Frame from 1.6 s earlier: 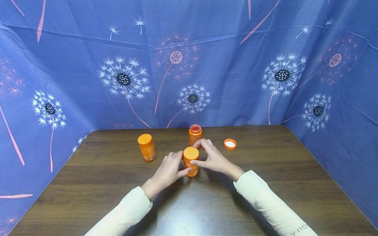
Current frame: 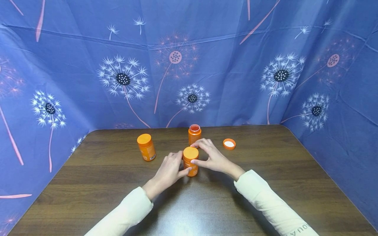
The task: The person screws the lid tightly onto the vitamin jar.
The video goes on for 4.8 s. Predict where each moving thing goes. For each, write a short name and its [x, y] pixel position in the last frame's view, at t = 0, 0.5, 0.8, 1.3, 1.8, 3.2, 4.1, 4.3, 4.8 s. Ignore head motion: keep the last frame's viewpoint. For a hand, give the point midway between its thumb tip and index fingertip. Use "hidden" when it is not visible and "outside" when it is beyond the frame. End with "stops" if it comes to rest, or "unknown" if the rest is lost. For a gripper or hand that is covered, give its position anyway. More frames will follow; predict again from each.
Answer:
orange vitamin jar with cap: [191, 163] [191, 163] [187, 160] [180, 155] [172, 151] [165, 149] stops
left hand: [192, 165] [191, 164] [187, 162] [180, 158] [172, 154] [165, 150] [168, 138] [172, 136] [183, 134]
right hand: [194, 156] [194, 155] [198, 153] [209, 146] [224, 140] [233, 145] stops

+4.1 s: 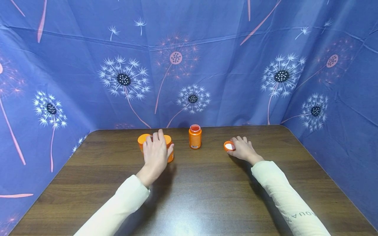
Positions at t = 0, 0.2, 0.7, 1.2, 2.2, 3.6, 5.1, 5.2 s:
orange vitamin jar: [195, 137] [195, 137] [195, 137] [195, 137] [196, 138] [195, 151] [193, 161] [193, 161]
orange screw lid: [229, 146] [229, 146] [227, 146] [225, 146] [221, 146] [213, 145] [205, 149] [206, 148]
left hand: [169, 138] [173, 136] [184, 134] [193, 135] [198, 132] [197, 147] [196, 158] [195, 158]
right hand: [234, 147] [234, 149] [232, 148] [230, 147] [224, 147] [216, 146] [209, 150] [209, 150]

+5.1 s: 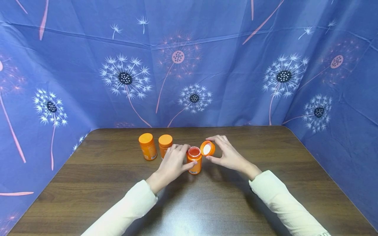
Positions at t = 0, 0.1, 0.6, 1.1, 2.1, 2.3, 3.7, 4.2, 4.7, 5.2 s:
orange screw lid: [207, 149] [207, 148] [205, 148] [202, 147] [196, 149] stops
right hand: [210, 150] [210, 150] [208, 150] [204, 149] [199, 153] [199, 153] [197, 154] [200, 151] stops

